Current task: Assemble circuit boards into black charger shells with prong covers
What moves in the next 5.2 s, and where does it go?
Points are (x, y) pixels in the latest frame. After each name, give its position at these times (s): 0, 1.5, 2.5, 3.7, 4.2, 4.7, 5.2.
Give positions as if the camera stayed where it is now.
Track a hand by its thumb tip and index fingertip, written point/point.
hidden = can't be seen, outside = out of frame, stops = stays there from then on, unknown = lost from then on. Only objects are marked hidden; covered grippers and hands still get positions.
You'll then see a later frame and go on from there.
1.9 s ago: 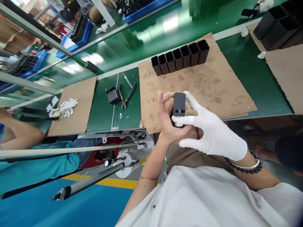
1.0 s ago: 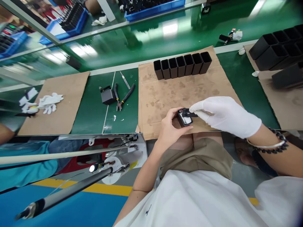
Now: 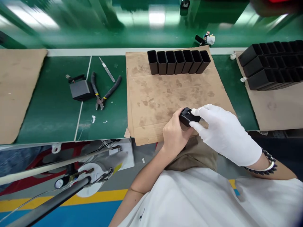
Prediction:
black charger with prong cover: (189, 117) (196, 114) (212, 87) hidden (159, 19) stops
circuit board with prong cover: (206, 39) (206, 39) (206, 39) hidden (183, 101) (185, 100) (197, 92)
black charger shell: (152, 62) (152, 62) (152, 62) (152, 62) (152, 62) (154, 61) (160, 98)
left hand: (194, 124)/(183, 109) (179, 122)/(192, 109) (141, 122)/(144, 116) (146, 115)/(140, 104) (148, 116)/(143, 105) (164, 74)/(153, 47) (178, 114)/(164, 85)
right hand: (196, 120)/(193, 119) (190, 119)/(185, 113) (212, 93)/(207, 90) unknown

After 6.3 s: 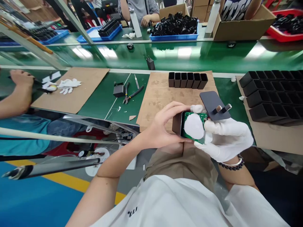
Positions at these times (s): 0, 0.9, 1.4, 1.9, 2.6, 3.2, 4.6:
circuit board with prong cover: (200, 121) (191, 118) (186, 121) (181, 122) (176, 124) (176, 124) (182, 119)
black charger shell: (178, 124) (175, 122) (171, 123) (169, 123) (174, 130) (174, 130) (176, 123)
left hand: (193, 144)/(197, 111) (190, 141)/(190, 108) (184, 140)/(184, 111) (180, 141)/(177, 110) (176, 153)/(187, 125) (173, 150)/(186, 128) (183, 133)/(185, 114)
right hand: (189, 149)/(198, 130) (185, 136)/(188, 126) (178, 134)/(179, 138) unknown

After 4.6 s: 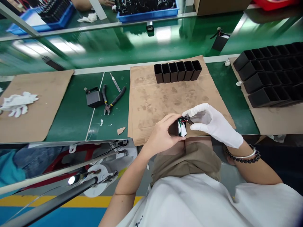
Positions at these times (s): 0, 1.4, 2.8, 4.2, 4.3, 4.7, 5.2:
circuit board with prong cover: (183, 125) (180, 118) (182, 119) (188, 110) (188, 110) hidden hidden
black charger shell: (176, 128) (165, 114) (177, 104) (176, 101) (176, 102) (182, 104) (170, 99)
left hand: (185, 138)/(184, 117) (180, 128)/(173, 114) (178, 123)/(178, 115) (167, 117)/(168, 109) (175, 120)/(177, 109) (172, 117)/(172, 104) (164, 114)/(167, 114)
right hand: (189, 127)/(190, 114) (180, 125)/(176, 118) (180, 126)/(180, 111) (184, 115)/(182, 112) (185, 116)/(183, 113) (192, 107)/(193, 105) (189, 105)/(184, 104)

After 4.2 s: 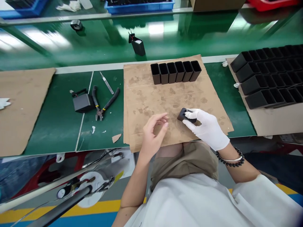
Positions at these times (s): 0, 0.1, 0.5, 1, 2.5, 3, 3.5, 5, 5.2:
black charger shell: (186, 116) (187, 118) (194, 121) (179, 114) hidden hidden hidden hidden hidden
left hand: (168, 123)/(169, 115) (176, 125)/(178, 114) (173, 122)/(172, 109) (165, 120)/(168, 119) unknown
right hand: (185, 120)/(183, 117) (185, 121)/(184, 117) (194, 112)/(194, 110) (190, 109)/(186, 109) outside unknown

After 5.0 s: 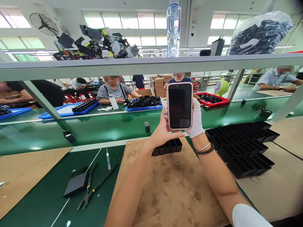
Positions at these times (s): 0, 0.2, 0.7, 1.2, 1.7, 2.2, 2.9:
smartphone in pink case: (180, 106) (180, 106) (179, 106) (180, 107) (159, 96) (150, 47) (149, 54)
left hand: (187, 135)/(167, 103) (185, 133)/(167, 103) (184, 132)/(167, 104) (183, 132)/(169, 105) (170, 118)/(164, 118) (132, 105)/(125, 98) (128, 107)/(126, 104)
right hand: (190, 95)/(170, 97) (191, 96)/(172, 96) (191, 96)/(170, 97) (191, 97)/(171, 94) (162, 108)/(168, 117) (155, 35)/(150, 45) (175, 112)/(173, 114)

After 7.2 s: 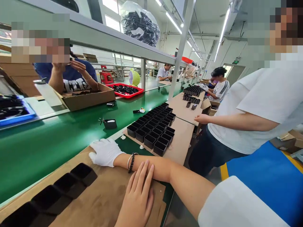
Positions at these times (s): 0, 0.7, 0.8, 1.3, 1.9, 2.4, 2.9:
left hand: (148, 186)/(154, 167) (144, 186)/(154, 167) (144, 186)/(153, 166) (147, 188)/(154, 167) (149, 190)/(154, 167) (149, 189)/(154, 167) (145, 186)/(145, 160)

